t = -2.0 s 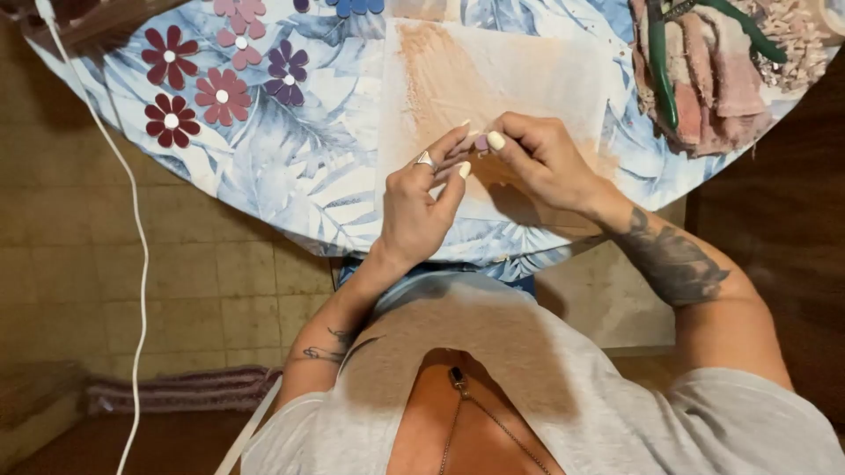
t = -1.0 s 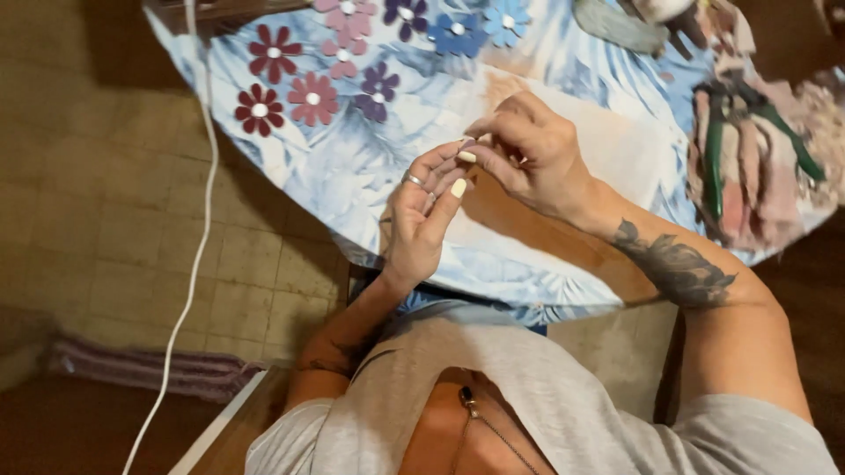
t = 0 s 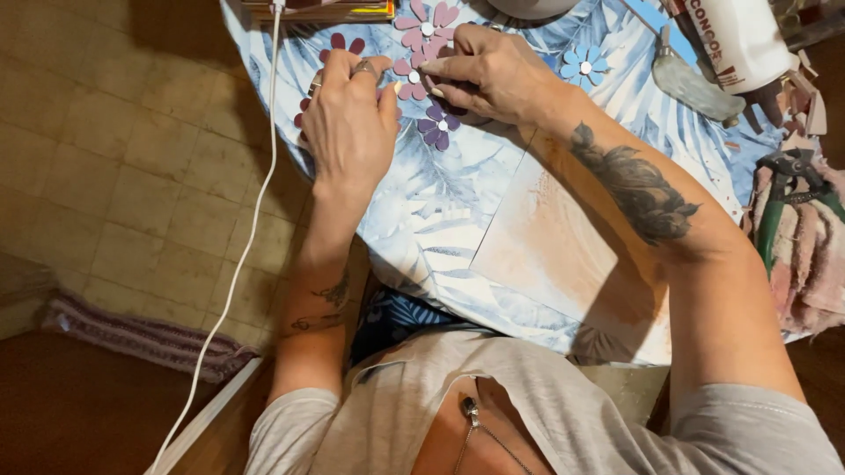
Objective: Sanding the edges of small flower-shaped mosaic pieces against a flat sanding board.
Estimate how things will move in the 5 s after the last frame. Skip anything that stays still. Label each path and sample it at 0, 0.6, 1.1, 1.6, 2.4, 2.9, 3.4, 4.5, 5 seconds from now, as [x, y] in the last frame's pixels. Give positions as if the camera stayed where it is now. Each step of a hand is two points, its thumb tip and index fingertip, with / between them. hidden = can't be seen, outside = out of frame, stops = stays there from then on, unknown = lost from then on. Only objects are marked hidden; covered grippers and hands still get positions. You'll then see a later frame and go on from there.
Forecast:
small mauve mosaic petal: [401, 66] [400, 66] [401, 67] [402, 66] [585, 234] [610, 269] [612, 269] [603, 272] hidden
left hand: [395, 88]/[382, 67] [384, 74]/[388, 62] [383, 59]/[390, 61] [390, 70]/[391, 64] [603, 242]/[597, 228] [608, 278]/[641, 252] [611, 281]/[623, 265] [596, 286]/[586, 277] [565, 301]/[576, 259]
right hand: [440, 87]/[424, 62] [513, 123]/[506, 98] [568, 221]/[564, 202] [586, 286]/[578, 272] [601, 251]/[595, 233] [620, 268]/[631, 251] [632, 277]/[612, 269] [618, 271]/[607, 286] [562, 204]/[560, 211]

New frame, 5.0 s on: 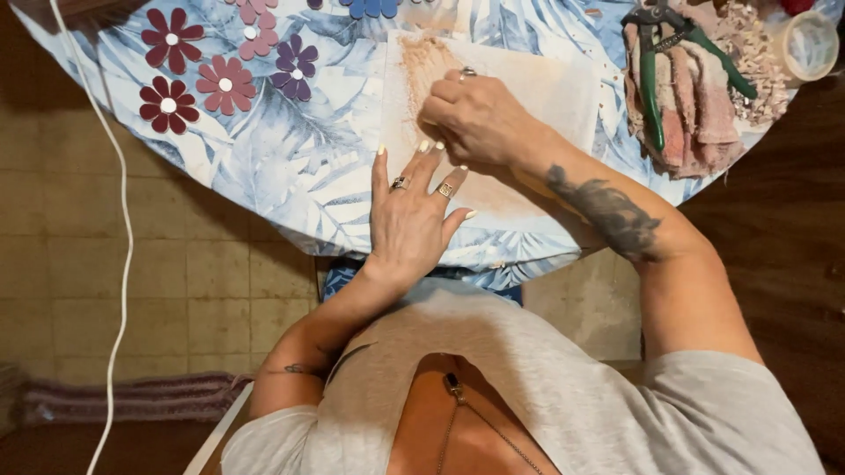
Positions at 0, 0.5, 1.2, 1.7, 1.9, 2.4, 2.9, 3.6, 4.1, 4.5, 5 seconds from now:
left hand: [470, 211]/[465, 166] [470, 211]/[465, 166] [470, 211]/[462, 171] [474, 209]/[465, 168] [473, 208]/[465, 167] [474, 209]/[465, 170] [468, 213]/[465, 170] [473, 212]/[464, 173] [489, 178]/[491, 136] [494, 177]/[497, 152] [462, 218]/[464, 179]
right hand: [434, 117]/[436, 124] [464, 118]/[464, 123] [412, 116]/[420, 117] [509, 150]/[516, 165] [504, 147]/[509, 163] [490, 163]/[498, 156] [552, 193]/[550, 195] [566, 199]/[571, 193] [501, 153]/[501, 170] [499, 153]/[498, 171] [463, 155]/[472, 151]

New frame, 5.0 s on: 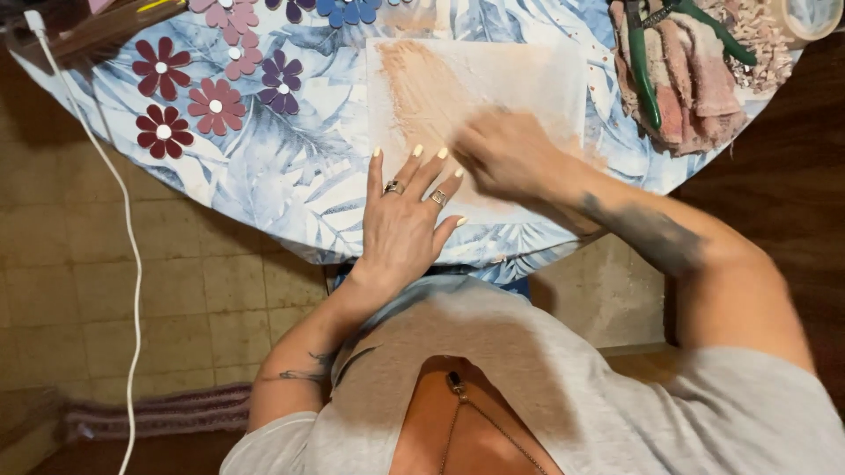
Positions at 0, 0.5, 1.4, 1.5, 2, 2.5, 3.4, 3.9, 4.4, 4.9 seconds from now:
left hand: [460, 216]/[459, 177] [459, 218]/[459, 177] [477, 200]/[473, 151] [482, 191]/[478, 148] [483, 184]/[484, 160] [473, 226]/[460, 172] [480, 238]/[458, 173] stops
right hand: [457, 153]/[465, 148] [532, 171]/[534, 170] [504, 173]/[509, 180] [492, 168]/[495, 181] [485, 167]/[493, 186] [458, 130]/[462, 136] [405, 81]/[416, 75] [437, 99]/[453, 113] [580, 172]/[587, 161] [528, 179]/[539, 171]

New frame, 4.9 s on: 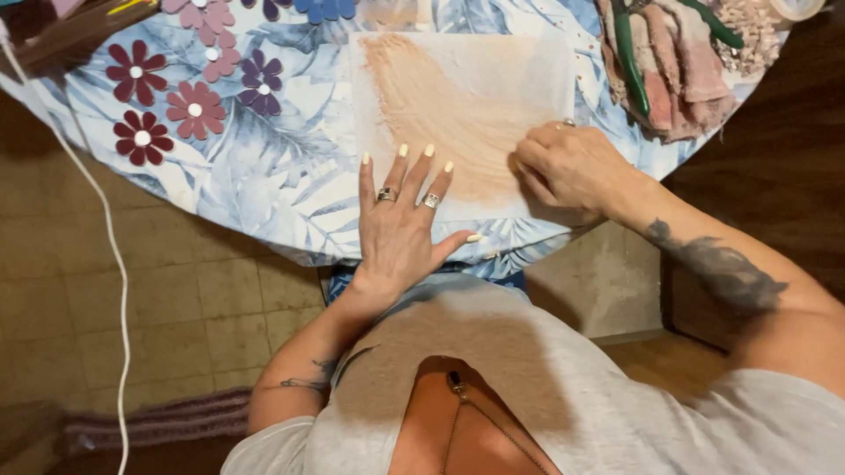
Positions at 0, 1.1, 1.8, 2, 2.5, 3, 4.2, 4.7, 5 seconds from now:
left hand: [478, 233]/[450, 169] [476, 239]/[448, 169] [475, 190]/[468, 146] [478, 178]/[480, 157] [472, 212]/[459, 171] [477, 234]/[459, 176] [474, 191]/[469, 145] [478, 168]/[476, 151] [476, 207]/[464, 165]
right hand: [521, 173]/[531, 164] [394, 42]/[413, 41] [487, 158]/[495, 178] [488, 155]/[494, 176] [528, 165]/[541, 168] [417, 74]/[434, 77] [499, 158]/[501, 174] [477, 153]/[483, 165] [537, 166]/[546, 163]

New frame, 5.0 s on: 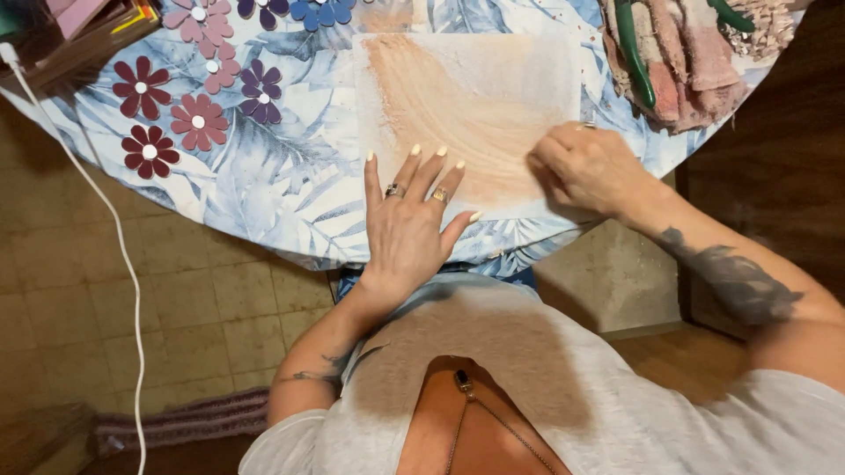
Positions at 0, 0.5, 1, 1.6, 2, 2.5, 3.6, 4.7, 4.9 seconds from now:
small mauve mosaic petal: hidden hidden hidden hidden [482, 164] hidden hidden hidden [519, 163]
left hand: [474, 209]/[460, 169] [473, 225]/[459, 175] [477, 231]/[460, 177] [473, 200]/[465, 149] [475, 179]/[479, 155] [479, 213]/[468, 167] [483, 236]/[464, 176] [490, 250]/[465, 175] [495, 244]/[464, 172]
right hand: [538, 165]/[546, 163] [417, 94]/[434, 101] [410, 84]/[415, 77] [512, 162]/[517, 170] [482, 156]/[488, 171] [546, 170]/[558, 165] [410, 47]/[417, 60] [600, 167]/[603, 162] [522, 164]/[526, 176]

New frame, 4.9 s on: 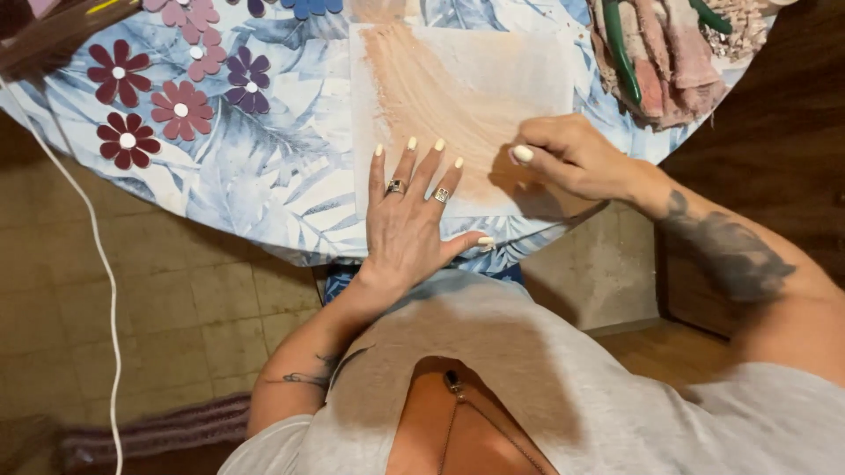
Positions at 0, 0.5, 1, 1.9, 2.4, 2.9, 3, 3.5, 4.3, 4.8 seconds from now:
small mauve mosaic petal: [514, 156] hidden hidden [453, 167] [457, 169] [459, 174] [463, 174] [470, 169] [482, 162] [477, 161]
left hand: [490, 237]/[459, 164] [488, 239]/[459, 165] [484, 237]/[458, 166] [457, 176]/[462, 152] [460, 181]/[457, 149] [460, 183]/[458, 157] [466, 188]/[462, 159] [466, 214]/[459, 168] [457, 175]/[471, 133] [458, 173]/[477, 145]
right hand: [517, 156]/[520, 169] [498, 167]/[506, 161] [491, 178]/[494, 168] [455, 167]/[466, 186] [464, 156]/[460, 192] [463, 170]/[461, 193] [468, 168]/[468, 187] [423, 77]/[436, 84] [488, 162]/[484, 178] [484, 150]/[485, 179]

